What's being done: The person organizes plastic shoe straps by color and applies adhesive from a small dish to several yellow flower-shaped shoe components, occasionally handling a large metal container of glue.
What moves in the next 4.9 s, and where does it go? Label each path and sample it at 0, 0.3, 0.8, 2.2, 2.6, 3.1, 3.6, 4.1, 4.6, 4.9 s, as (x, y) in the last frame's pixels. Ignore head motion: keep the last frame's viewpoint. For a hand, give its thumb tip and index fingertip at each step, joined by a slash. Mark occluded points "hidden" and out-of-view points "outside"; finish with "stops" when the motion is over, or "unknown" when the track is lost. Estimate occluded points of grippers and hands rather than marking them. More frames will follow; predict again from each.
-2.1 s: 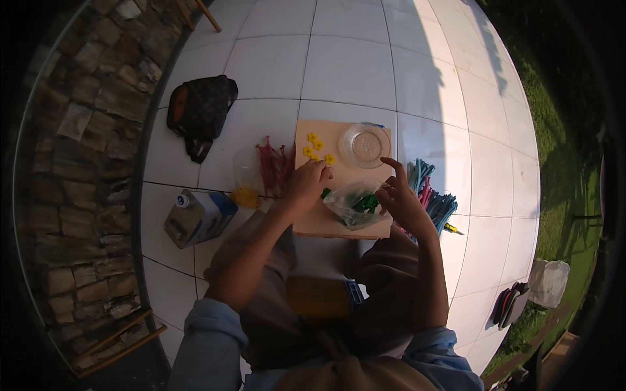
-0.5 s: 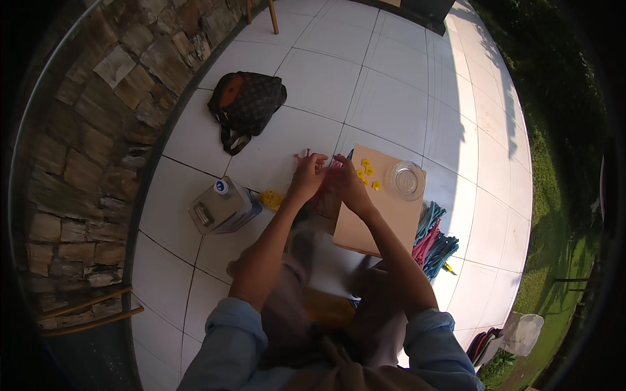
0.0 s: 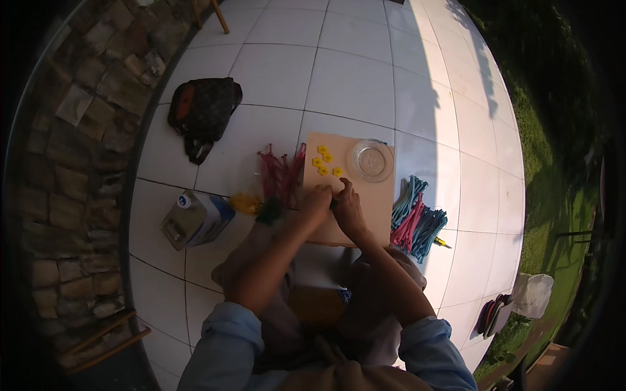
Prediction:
green plastic flower: hidden hidden (358, 187) (359, 191) (357, 199) (354, 206) stops
green plastic flower: hidden hidden (356, 186) (348, 185) (334, 167) (356, 170) (363, 173) (358, 182) (316, 170) (323, 196)
green plastic flower: hidden hidden (354, 186) (346, 185) (333, 167) (355, 170) (361, 173) (359, 183) (372, 178) hidden
left hand: (324, 203)/(326, 195) (337, 188)/(334, 181) (350, 181)/(352, 175) (344, 179)/(345, 178) (330, 163)/(331, 155) (352, 177)/(352, 163) (354, 172)/(356, 161) (351, 181)/(346, 171) (314, 174)/(314, 169) (318, 194)/(319, 188)
right hand: (333, 200)/(339, 179) (343, 189)/(351, 167) (354, 192)/(374, 159) (361, 195)/(386, 170) (351, 204)/(355, 183) (360, 177)/(378, 156) (359, 179)/(385, 155) (363, 184)/(381, 157) (369, 181)/(386, 164) (347, 198)/(347, 182)

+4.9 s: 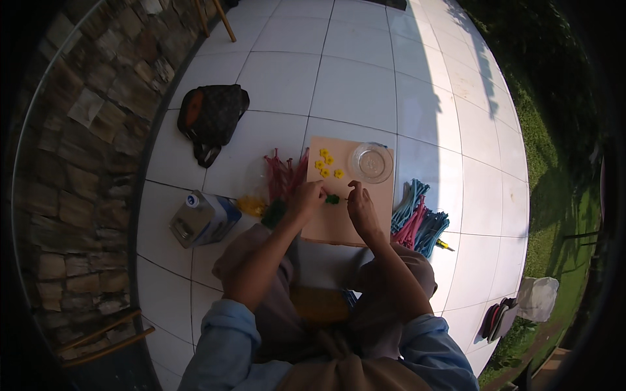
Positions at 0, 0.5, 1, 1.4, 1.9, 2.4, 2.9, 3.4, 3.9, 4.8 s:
green plastic flower: (334, 199) (334, 199) (345, 187) (357, 174) (361, 171) (359, 174) (354, 175) (341, 197) stops
green plastic flower: (334, 199) (334, 199) (345, 187) (357, 174) (362, 171) (359, 174) (356, 175) (356, 196) stops
left hand: (322, 195)/(324, 190) (323, 194)/(325, 188) (330, 197)/(331, 191) (351, 180)/(350, 168) (356, 178)/(357, 169) (352, 174)/(353, 170) (347, 176)/(347, 172) (340, 195)/(339, 191) (332, 190)/(333, 190) (317, 205)/(317, 198)
right hand: (350, 200)/(350, 184) (346, 201)/(345, 184) (337, 196)/(339, 180) (358, 181)/(378, 155) (360, 183)/(388, 158) (363, 179)/(383, 155) (362, 176)/(379, 159) (359, 198)/(362, 183) (353, 204)/(355, 187) (333, 204)/(328, 190)

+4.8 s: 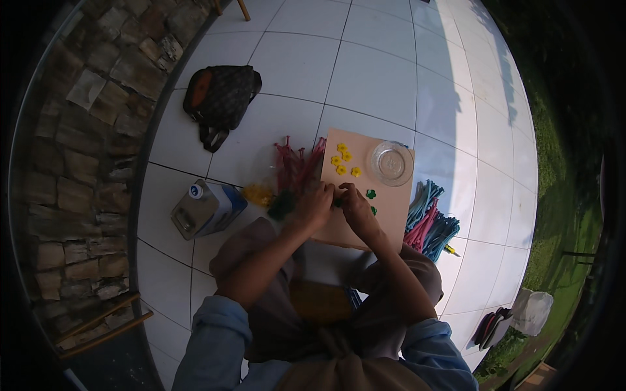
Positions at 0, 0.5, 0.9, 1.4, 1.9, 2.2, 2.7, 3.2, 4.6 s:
green plastic flower: (337, 201) (367, 179) (362, 158) (366, 161) (366, 160) (363, 159) (363, 159) (378, 155) (379, 161)
left hand: (330, 201)/(330, 194) (369, 184)/(366, 173) (365, 162)/(365, 154) (368, 164)/(368, 156) (369, 162)/(368, 154) (365, 160)/(363, 153) (365, 161)/(363, 155) (373, 156)/(370, 145) (376, 162)/(377, 154)
right hand: (348, 202)/(343, 187) (374, 181)/(386, 164) (394, 188)/(401, 168) (385, 189)/(389, 165) (385, 188)/(390, 165) (379, 187)/(383, 160) (379, 185)/(386, 163) (401, 173)/(397, 156) (393, 182)/(404, 160)

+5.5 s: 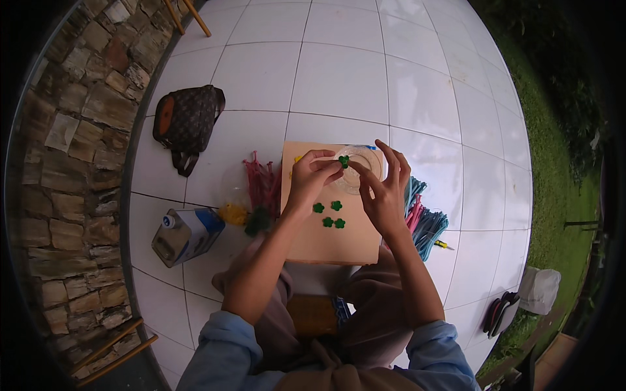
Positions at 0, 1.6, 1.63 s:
green plastic flower: (343, 161) (336, 169) (333, 170)
left hand: (338, 164)/(333, 155) (330, 171)/(328, 162) (327, 172)/(326, 163)
right hand: (368, 179)/(356, 163) (355, 172)/(365, 153) (349, 172)/(360, 153)

